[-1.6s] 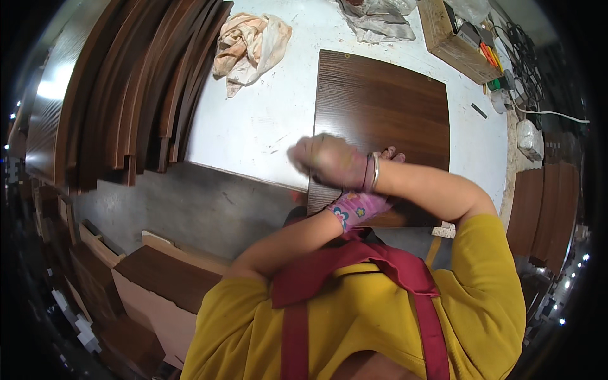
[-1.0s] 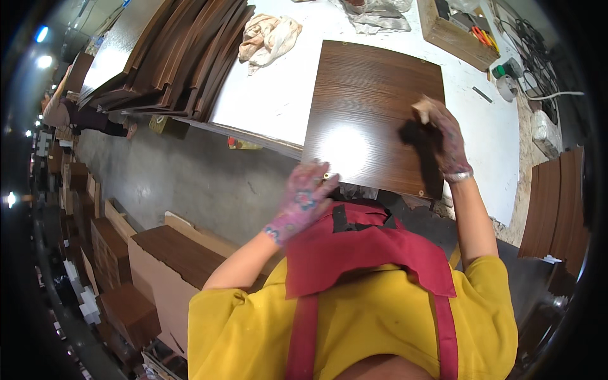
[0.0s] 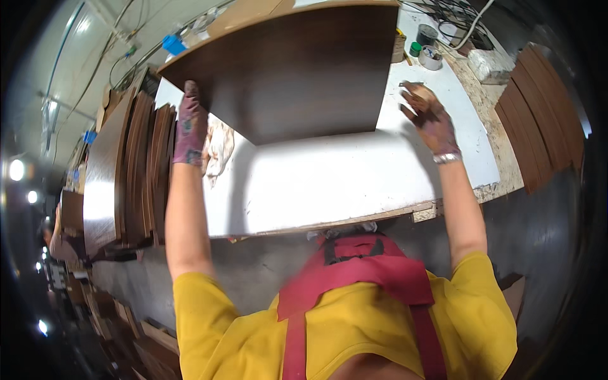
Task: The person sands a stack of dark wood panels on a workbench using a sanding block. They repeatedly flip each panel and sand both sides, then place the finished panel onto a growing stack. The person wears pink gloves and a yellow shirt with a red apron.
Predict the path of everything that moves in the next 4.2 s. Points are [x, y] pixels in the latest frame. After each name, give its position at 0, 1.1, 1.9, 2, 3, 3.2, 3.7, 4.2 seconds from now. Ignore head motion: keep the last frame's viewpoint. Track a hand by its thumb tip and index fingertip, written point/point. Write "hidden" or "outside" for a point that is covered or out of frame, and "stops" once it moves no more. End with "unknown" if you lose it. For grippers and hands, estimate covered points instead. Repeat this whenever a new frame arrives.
dark wood panel: [299, 74] [329, 157] [342, 165] stops
small tan sanding block: [422, 96] [329, 96] [320, 84] [310, 88] [336, 92] [370, 84] [372, 88] [381, 103]
left hand: [186, 89]/[197, 91] [300, 131]/[296, 119] [331, 138]/[324, 117] [336, 143]/[330, 122] [340, 149]/[335, 127] [336, 148]/[331, 126] [347, 135]/[347, 117] [345, 134]/[346, 116]
right hand: [432, 95]/[414, 85] [328, 95]/[328, 90] [317, 85]/[318, 84] [307, 89]/[307, 86] [335, 92]/[337, 94] [368, 82]/[371, 85] [372, 88]/[370, 83] [380, 103]/[376, 99]

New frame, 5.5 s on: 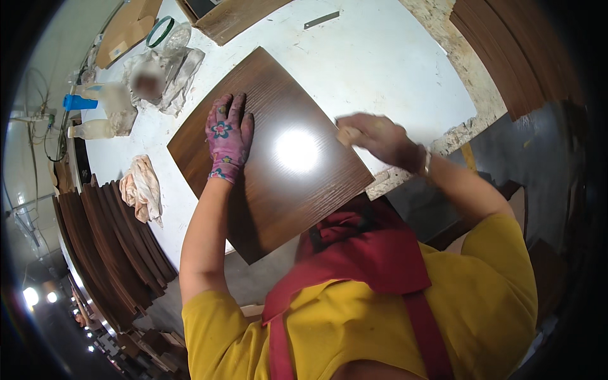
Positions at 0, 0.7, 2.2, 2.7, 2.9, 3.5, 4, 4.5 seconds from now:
small tan sanding block: [347, 136] [383, 210] [278, 254] [284, 242] [315, 229] [386, 175] [379, 192] [374, 175]
left hand: [249, 116]/[241, 95] [247, 111]/[239, 92] [264, 157]/[259, 131] [268, 164]/[263, 140] stops
right hand: [342, 134]/[335, 118] [389, 211]/[387, 194] [278, 262]/[279, 249] [281, 242]/[287, 237] [304, 234]/[309, 228] [380, 172]/[393, 165] [386, 202]/[384, 181] [366, 179]/[370, 166]

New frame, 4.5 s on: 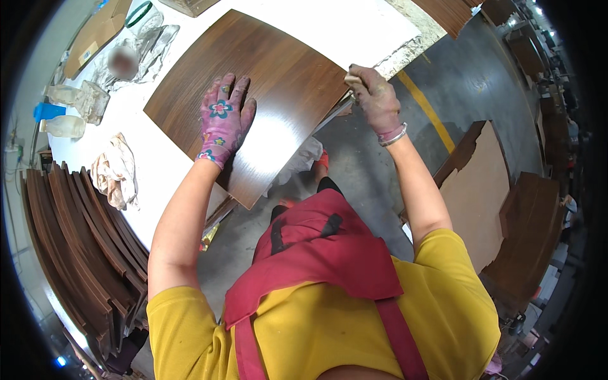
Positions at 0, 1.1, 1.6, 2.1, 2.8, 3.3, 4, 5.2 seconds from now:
small tan sanding block: [353, 81] [234, 230] [363, 83] [257, 8] [248, 18] [267, 27] [364, 69] [238, 215]
left hand: [249, 102]/[243, 78] [250, 100]/[244, 76] [247, 104]/[241, 81] [241, 114]/[234, 90] unknown
right hand: [348, 86]/[347, 75] [245, 237]/[233, 224] [371, 84]/[361, 72] [258, 7]/[249, 5] [242, 13]/[235, 15] [265, 28]/[260, 27] [371, 66]/[353, 65] [244, 209]/[239, 211]

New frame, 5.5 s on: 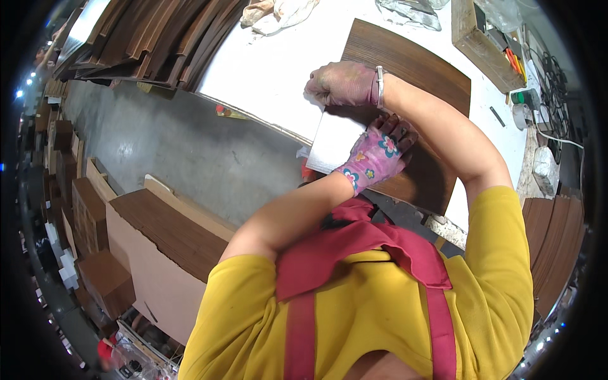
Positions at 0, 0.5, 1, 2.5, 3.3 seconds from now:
small tan sanding block: [313, 93] [328, 58] [370, 13] [291, 152] [416, 59]
left hand: [407, 156]/[411, 134] [406, 159]/[411, 133] [409, 166]/[414, 137] [393, 147]/[400, 129] [311, 166]/[318, 164]
right hand: [319, 105]/[320, 103] [331, 62]/[329, 60] [368, 10]/[365, 4] [295, 145]/[287, 142] [418, 58]/[416, 51]

